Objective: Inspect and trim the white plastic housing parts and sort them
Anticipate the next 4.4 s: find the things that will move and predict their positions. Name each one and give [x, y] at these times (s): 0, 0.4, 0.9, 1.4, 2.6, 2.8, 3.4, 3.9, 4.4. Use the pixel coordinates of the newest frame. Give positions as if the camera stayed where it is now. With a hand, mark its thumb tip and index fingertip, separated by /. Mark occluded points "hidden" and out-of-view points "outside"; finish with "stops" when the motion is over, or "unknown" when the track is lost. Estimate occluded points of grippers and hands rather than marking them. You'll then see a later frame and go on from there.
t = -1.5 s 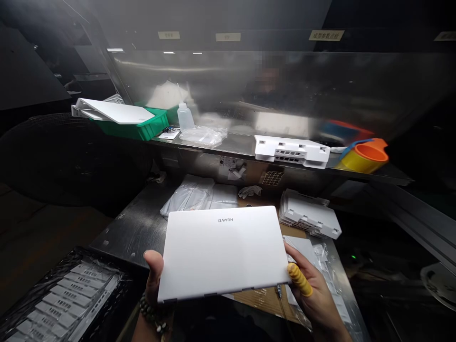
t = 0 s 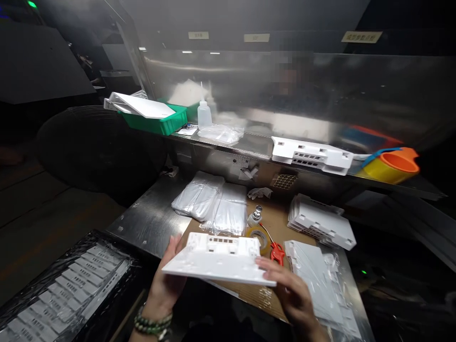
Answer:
white plastic housing cover: [219, 260] [185, 257] [173, 252] [188, 221] [199, 228] [197, 229] [203, 255] [206, 263] [205, 262]
small white wiping pad: hidden hidden [258, 213] [255, 216] [262, 222] [251, 229] [256, 208] [252, 217] [224, 233]
left hand: [174, 241]/[188, 235] [160, 257]/[169, 240] [153, 253]/[160, 237] [168, 218]/[179, 208] [168, 228]/[176, 210] [166, 230]/[172, 218] [166, 250]/[178, 229] [186, 257]/[180, 229] [215, 259]/[210, 234]
right hand: [273, 285]/[263, 279] [257, 240]/[257, 237] [265, 219]/[261, 212] [258, 215]/[256, 213] [264, 229]/[261, 224] [259, 235]/[254, 232] [264, 211]/[259, 207] [258, 222]/[251, 217] [232, 239]/[225, 235]

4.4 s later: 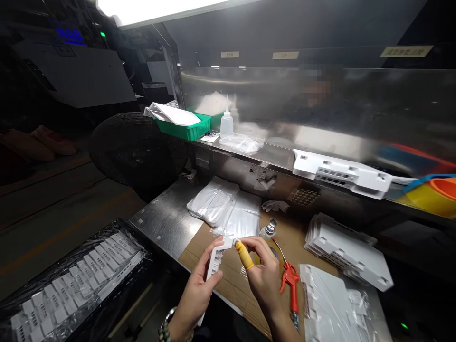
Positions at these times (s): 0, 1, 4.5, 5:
white plastic housing cover: [214, 269] [200, 254] hidden [239, 307]
red air blow gun: [290, 278] [290, 278] [318, 293] [290, 277]
small white wiping pad: [235, 242] [223, 249] [271, 257] [271, 257]
left hand: [224, 268]/[221, 240] [211, 266]/[219, 243] unknown
right hand: [243, 250]/[237, 245] [231, 256]/[227, 249] [308, 297]/[306, 291] [278, 308]/[268, 299]

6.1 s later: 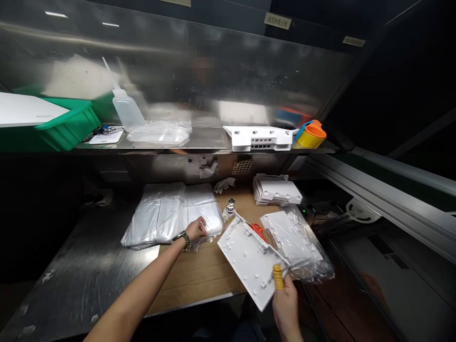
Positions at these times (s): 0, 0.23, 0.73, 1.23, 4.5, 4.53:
white plastic housing cover: [252, 258] [228, 249] [227, 248] [239, 247] hidden hidden
white plastic housing cover: hidden hidden hidden hidden [342, 206] [326, 210]
left hand: [210, 231]/[209, 228] [212, 235]/[211, 231] [198, 223]/[208, 208] [209, 229]/[212, 225] [284, 206]/[268, 191] [284, 206]/[268, 191]
right hand: [273, 268]/[270, 260] [240, 258]/[240, 247] [239, 259]/[241, 250] [251, 268]/[254, 256] [417, 223]/[408, 207] [395, 225]/[386, 211]

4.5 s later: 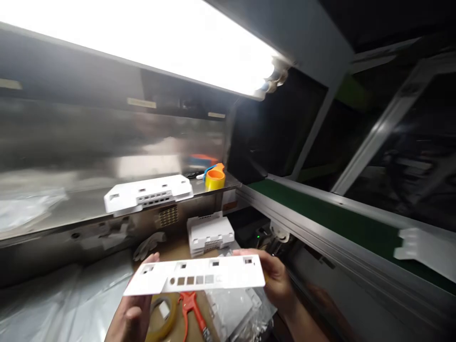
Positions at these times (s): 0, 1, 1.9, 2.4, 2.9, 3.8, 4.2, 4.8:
white plastic housing cover: [195, 275] outside outside outside outside outside outside outside
right hand: [250, 269]/[243, 255] [161, 311]/[151, 304] [187, 318]/[172, 309] [178, 309]/[171, 284] [171, 338]/[162, 316] [175, 331]/[165, 324] outside/[163, 335] [152, 315]/[153, 319]

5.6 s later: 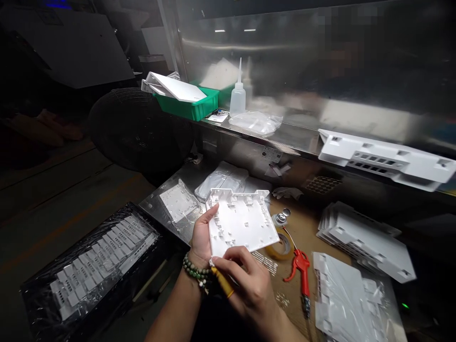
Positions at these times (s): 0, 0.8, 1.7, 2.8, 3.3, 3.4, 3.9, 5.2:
white plastic housing cover: [241, 222] [247, 224] [248, 231] [240, 262] [239, 265] [239, 264] [245, 268] [308, 293]
small white wiping pad: [212, 262] [315, 229] [325, 230] [299, 220] [291, 223] [280, 227] [258, 236] hidden
left hand: [220, 206]/[238, 202] [212, 216]/[223, 215] [214, 220]/[233, 219] [205, 241]/[207, 224] [217, 243]/[223, 221] [230, 244]/[233, 224] [252, 248]/[253, 231] [237, 282]/[260, 266]
right hand: [224, 274]/[215, 262] [319, 239]/[319, 230] [325, 238]/[330, 230] [315, 234]/[307, 223] [302, 236]/[293, 226] [291, 240]/[283, 229] [268, 245]/[262, 238] unknown

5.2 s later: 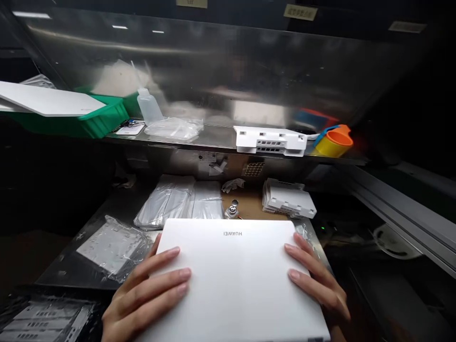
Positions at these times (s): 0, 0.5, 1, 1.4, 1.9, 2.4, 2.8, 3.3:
white plastic housing cover: [235, 282] [233, 296] [215, 300] [207, 303] [267, 289] [264, 278] [214, 234] [221, 230]
clear plastic bag: hidden hidden hidden [204, 208] [204, 208] [205, 209] [200, 208] [194, 210]
left hand: [164, 323]/[186, 287] outside/[175, 321] [133, 331]/[159, 300] [185, 270]/[184, 271] [210, 229]/[210, 222] [205, 217]/[204, 215] [208, 217]/[206, 216] [198, 203]/[208, 199]

